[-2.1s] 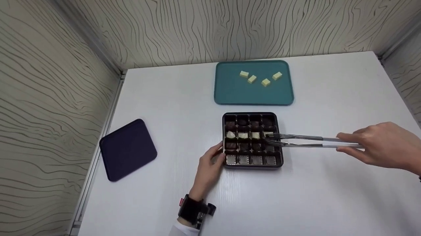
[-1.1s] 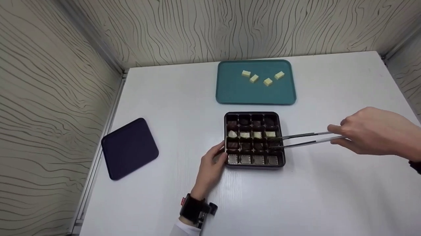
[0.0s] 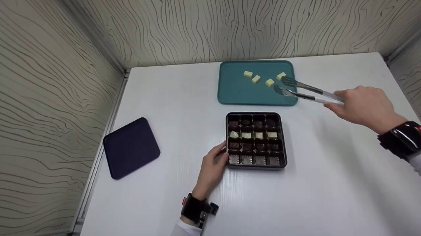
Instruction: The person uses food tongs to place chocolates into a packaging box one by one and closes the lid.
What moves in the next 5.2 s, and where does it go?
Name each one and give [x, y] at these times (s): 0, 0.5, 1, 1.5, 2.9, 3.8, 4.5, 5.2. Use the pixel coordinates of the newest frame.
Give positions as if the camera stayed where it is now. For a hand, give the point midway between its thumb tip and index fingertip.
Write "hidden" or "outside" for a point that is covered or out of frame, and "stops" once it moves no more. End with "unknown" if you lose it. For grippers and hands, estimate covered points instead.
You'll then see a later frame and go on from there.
metal tongs with white handles: [316, 95] [299, 87] [297, 88] [297, 91] [301, 89] [297, 94] [299, 97] [287, 146]
white chocolate piece: [270, 83] [270, 83] [269, 82] [269, 83] [276, 92] [269, 91] [266, 93] [241, 143]
left hand: [232, 153] [233, 153] [232, 153] [232, 152] [233, 153] [232, 153] [231, 156] [233, 161]
right hand: [336, 109] [315, 100] [313, 102] [313, 105] [321, 97] [316, 106] [317, 110] [310, 158]

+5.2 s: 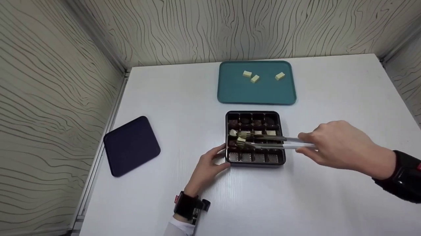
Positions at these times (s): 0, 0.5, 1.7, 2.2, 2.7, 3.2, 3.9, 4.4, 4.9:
metal tongs with white handles: [285, 143] [276, 151] [286, 109] [287, 85] [279, 83] [279, 90] [272, 87] [281, 103] [293, 147]
white chocolate piece: [241, 141] [235, 152] [233, 157] stops
white chocolate piece: [255, 79] [255, 79] [255, 79] [255, 79] [254, 78] [246, 85] [246, 82] [244, 97] [247, 143]
right hand: [308, 154] [297, 161] [305, 123] [303, 100] [295, 99] [296, 104] [289, 100] [297, 114] [315, 158]

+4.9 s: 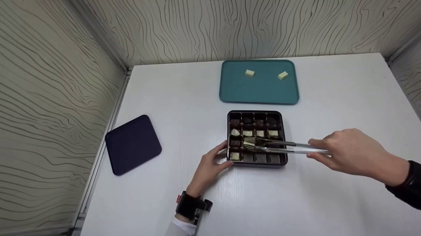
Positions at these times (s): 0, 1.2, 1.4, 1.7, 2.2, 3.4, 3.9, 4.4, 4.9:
metal tongs with white handles: [295, 147] [292, 152] [295, 137] [309, 113] [324, 84] [302, 83] [302, 88] [310, 138] [312, 156]
white chocolate piece: [249, 143] [248, 157] stops
white chocolate piece: [283, 75] [283, 75] [283, 75] [283, 75] [283, 75] [272, 77] [271, 80] [262, 129] [263, 153]
right hand: [318, 159] [316, 161] [318, 149] [329, 127] [338, 98] [317, 96] [318, 101] [329, 148] [336, 168]

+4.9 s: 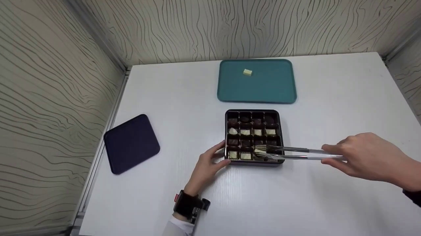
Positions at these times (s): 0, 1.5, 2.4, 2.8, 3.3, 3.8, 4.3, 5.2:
metal tongs with white handles: [309, 154] [295, 94] [273, 76] [273, 77] [293, 98] [318, 137] [328, 153] [324, 150]
white chocolate piece: [247, 72] [247, 72] [248, 70] [249, 70] [255, 90] [268, 127] [274, 150] [275, 153]
right hand: [332, 166] [312, 106] [288, 89] [288, 89] [308, 108] [337, 147] [348, 163] [350, 159]

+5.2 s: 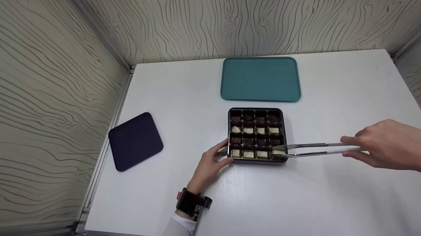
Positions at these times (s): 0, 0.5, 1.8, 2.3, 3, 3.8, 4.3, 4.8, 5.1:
metal tongs with white handles: [328, 149] [325, 145] [348, 92] [336, 92] stops
dark purple square lid: [136, 142] [136, 142] [136, 142] [136, 142] [136, 142] [136, 140] [146, 139] [166, 119] [205, 111]
left hand: [236, 154] [236, 154] [235, 154] [236, 154] [219, 147] [125, 143] [129, 155] [149, 132] [184, 121]
right hand: [355, 158] [352, 154] [356, 107] [345, 112] [338, 108] [308, 125] [310, 131] [309, 133] [296, 126]

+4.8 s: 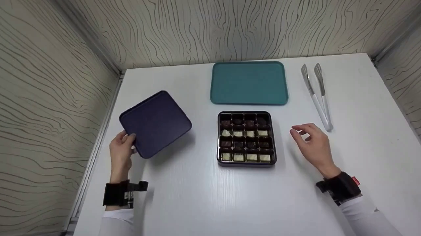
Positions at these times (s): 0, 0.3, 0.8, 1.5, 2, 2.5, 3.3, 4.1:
dark purple square lid: [155, 124] [194, 115] [243, 116] [249, 119] [250, 120] [249, 126] [246, 137] [247, 136]
left hand: [139, 138] [174, 126] [219, 119] [222, 122] [223, 124] [225, 125] [225, 137] [231, 123]
right hand: [296, 135] [283, 129] [274, 123] [290, 111] [289, 114] [282, 121] [274, 133] [266, 120]

